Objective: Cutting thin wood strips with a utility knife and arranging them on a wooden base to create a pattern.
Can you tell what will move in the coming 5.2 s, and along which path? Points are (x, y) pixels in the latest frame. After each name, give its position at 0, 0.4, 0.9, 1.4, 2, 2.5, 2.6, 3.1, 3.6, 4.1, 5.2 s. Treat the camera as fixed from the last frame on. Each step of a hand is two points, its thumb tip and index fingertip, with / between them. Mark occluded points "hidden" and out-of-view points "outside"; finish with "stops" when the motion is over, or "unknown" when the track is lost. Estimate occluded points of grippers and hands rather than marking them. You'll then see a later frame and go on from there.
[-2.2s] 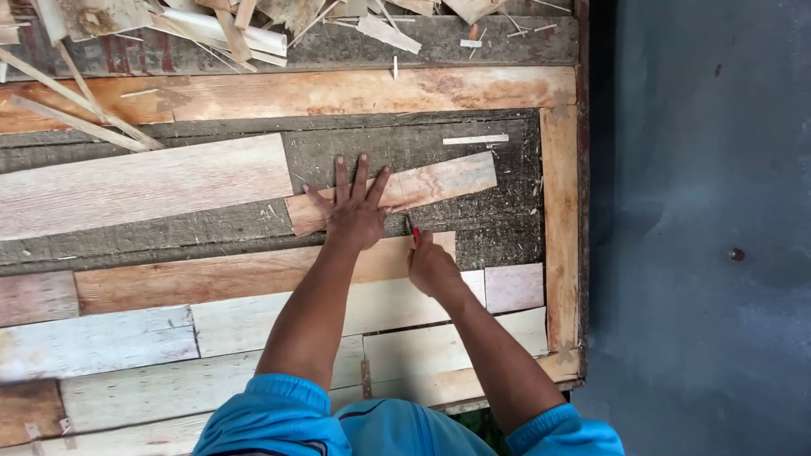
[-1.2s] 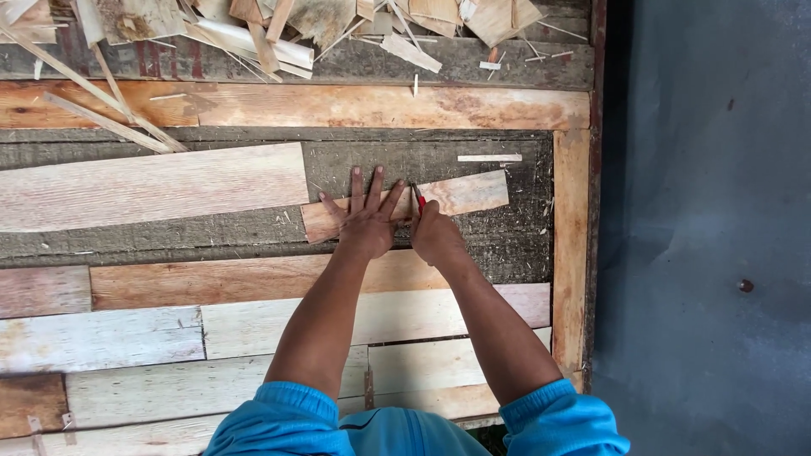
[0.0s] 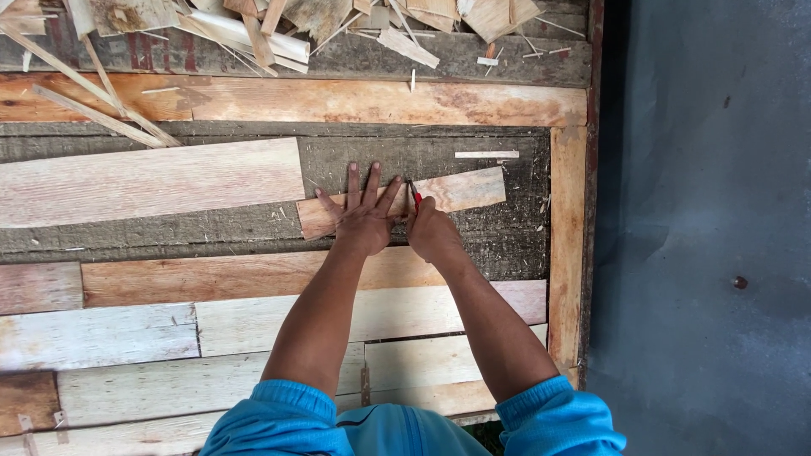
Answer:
red utility knife: (416, 198) (416, 199) (418, 210) (420, 244) (436, 232) (414, 207) (409, 207) (411, 204) (409, 205) (409, 203) (404, 188)
pale orange veneer piece: (403, 201) (403, 201) (403, 201) (403, 201) (400, 183) (396, 187) stops
left hand: (395, 216)/(396, 180) (397, 216)/(397, 181) (396, 212)/(396, 177) (395, 215)/(398, 178) (392, 191)/(389, 188) (354, 196)/(318, 162) (349, 195)/(310, 164) (328, 175)/(299, 151) (372, 206)/(361, 159) (379, 207)/(372, 169) (383, 211)/(389, 175)
right hand: (412, 212)/(424, 213) (412, 219)/(425, 217) (411, 233)/(425, 226) (419, 264)/(426, 259) (427, 243)/(436, 245) (408, 222)/(417, 223) (402, 222)/(415, 222) (404, 220)/(417, 219) (402, 219)/(416, 217) (401, 220)/(415, 220) (398, 205)/(411, 208)

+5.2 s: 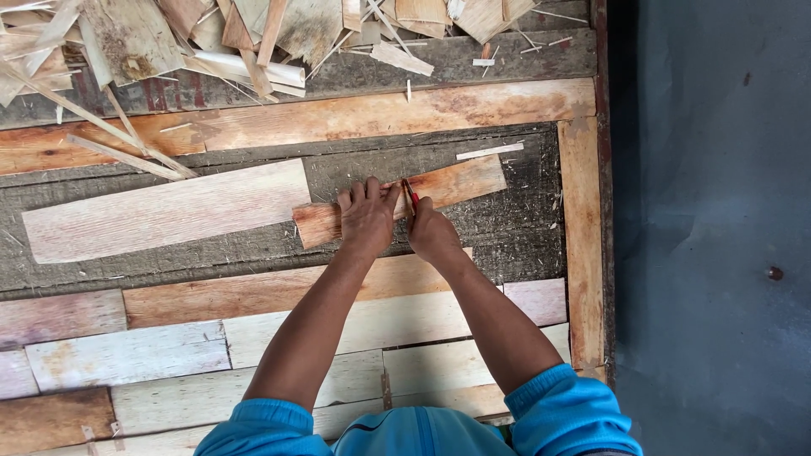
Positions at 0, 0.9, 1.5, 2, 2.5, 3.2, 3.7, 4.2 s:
red utility knife: (412, 199) (427, 245) (412, 197) (419, 221) (458, 249) (510, 274) (530, 320) (589, 288)
pale orange veneer piece: (400, 199) (400, 199) (400, 199) (400, 199) (400, 199) (499, 243) (508, 278) (490, 256)
left hand: (393, 224)/(396, 188) (396, 224)/(396, 188) (393, 224)/(396, 189) (396, 224)/(396, 187) (388, 229)/(388, 189) (359, 266)/(368, 225) (472, 317)/(475, 312) (446, 271)/(448, 265)
right hand: (407, 217)/(421, 218) (421, 263)/(431, 259) (405, 219)/(420, 217) (415, 243)/(426, 237) (437, 241)/(446, 247) (483, 262)/(509, 259) (515, 309)/(522, 312) (569, 279)/(578, 277)

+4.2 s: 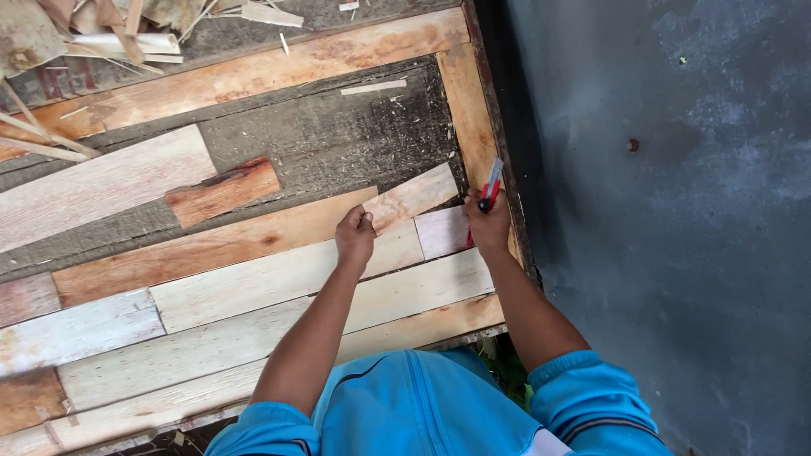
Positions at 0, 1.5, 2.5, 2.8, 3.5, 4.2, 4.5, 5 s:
red utility knife: (487, 200) (479, 190) (478, 193) (478, 192) (480, 191) (487, 182) (455, 185) (377, 220)
left hand: (366, 216)/(369, 211) (377, 208)/(377, 195) (387, 215)/(381, 193) (388, 214)/(380, 189) (389, 214)/(383, 190) (349, 202)/(347, 191) (327, 207)/(324, 198) (263, 237)/(265, 231)
right hand: (466, 195)/(476, 192) (470, 200)/(472, 194) (471, 205)/(470, 196) (471, 204)/(471, 197) (472, 203)/(473, 196) (472, 190)/(477, 189) (440, 191)/(448, 189) (356, 221)/(367, 222)

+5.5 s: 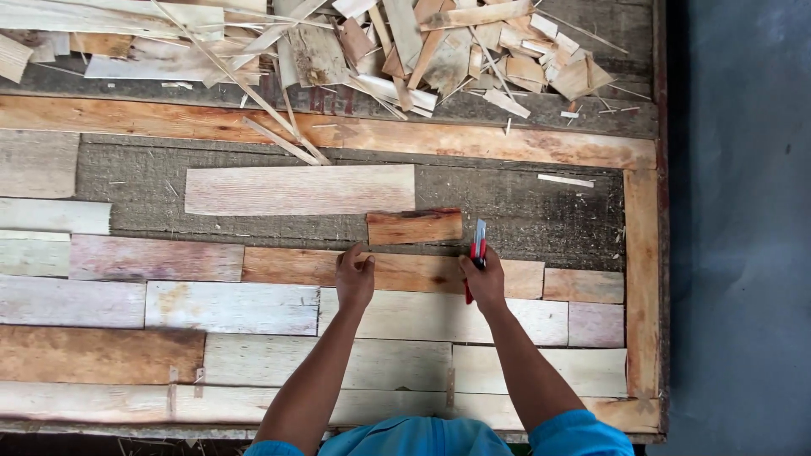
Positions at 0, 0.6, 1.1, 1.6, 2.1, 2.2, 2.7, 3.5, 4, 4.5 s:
red utility knife: (476, 257) (476, 232) (454, 130) (425, 137) (402, 187) (412, 190) (416, 197) (424, 194) (426, 198) (453, 196)
long pale split veneer strip: (387, 91) (387, 91) (387, 91) (366, 121) (348, 162) (356, 166) (361, 173) (364, 172) (367, 172) (375, 172)
left hand: (370, 258)/(361, 247) (376, 233)/(371, 223) (366, 173)/(362, 165) (371, 168)/(372, 165) (368, 186)/(366, 192) (375, 189)/(373, 194) (379, 197)/(382, 198) (382, 193)/(383, 199) (369, 176)/(372, 182) (355, 161)/(357, 167)
right hand: (463, 256)/(469, 252) (462, 231)/(471, 233) (436, 126)/(448, 117) (407, 142)/(413, 135) (384, 192)/(394, 187) (394, 197)/(403, 192) (400, 205)/(408, 200) (408, 202)/(421, 202) (412, 204)/(424, 201) (433, 196)/(441, 192)

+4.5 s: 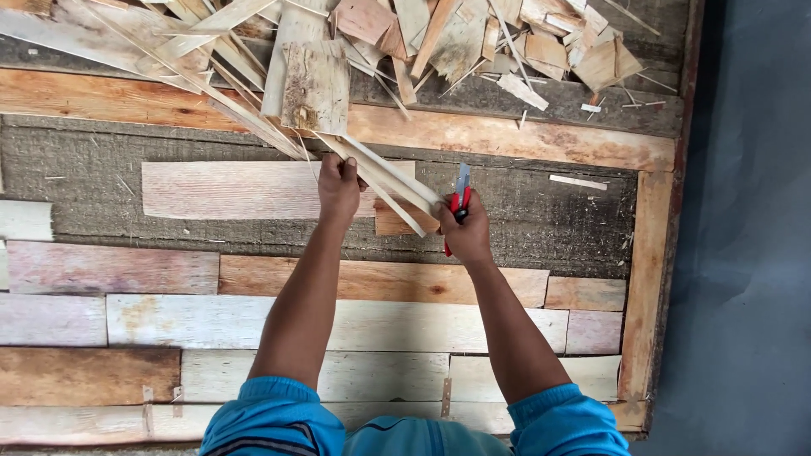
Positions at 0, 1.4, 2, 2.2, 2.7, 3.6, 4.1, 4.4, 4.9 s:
red utility knife: (460, 205) (544, 372) (595, 358) (597, 351) (623, 335) (596, 303) (597, 291) stops
long pale split veneer strip: (370, 171) (369, 265) (379, 295) (373, 299) (373, 263) (446, 255) (463, 259) stops
left hand: (347, 159)/(350, 166) (412, 299)/(416, 298) (429, 324)/(431, 323) (427, 323)/(424, 313) (421, 264)/(413, 256) (504, 259)/(496, 259) (513, 263)/(506, 263) stops
right hand: (437, 205)/(447, 200) (523, 370)/(528, 360) (570, 350)/(578, 340) (572, 344)/(579, 333) (611, 319)/(610, 317) (590, 314)/(613, 284) (590, 303)/(612, 274) stops

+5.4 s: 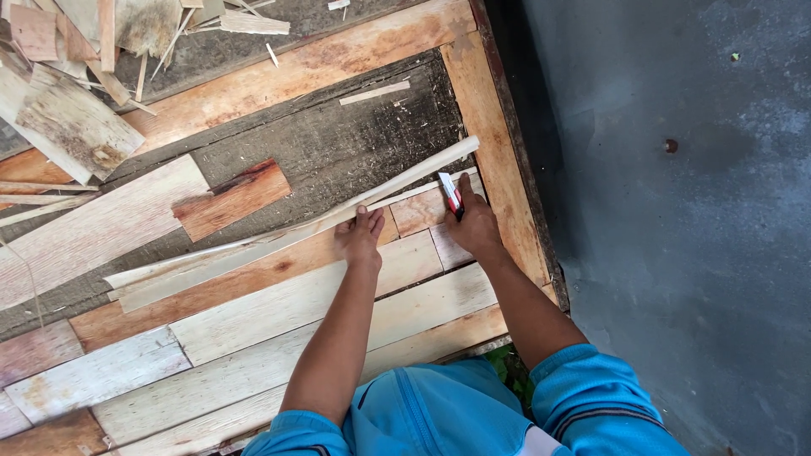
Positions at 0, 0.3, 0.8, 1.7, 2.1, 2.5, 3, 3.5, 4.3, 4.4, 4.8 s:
red utility knife: (452, 199) (453, 199) (456, 204) (456, 202) (456, 202) (423, 231) (400, 222) (398, 218) stops
left hand: (362, 206)/(365, 210) (362, 206)/(374, 212) (369, 209)/(372, 222) (380, 210)/(370, 222) (383, 209)/(374, 216) (381, 210)/(374, 218) (377, 204)/(376, 218) (383, 208)/(377, 221) stops
right hand: (449, 213)/(465, 175) (450, 213)/(465, 176) (450, 213)/(465, 176) (451, 212)/(466, 176) (453, 211)/(468, 175) (408, 237)/(426, 231) (397, 234)/(407, 230) (394, 234)/(405, 230) (393, 235)/(404, 232) (394, 237)/(404, 233) (401, 244)/(407, 240)

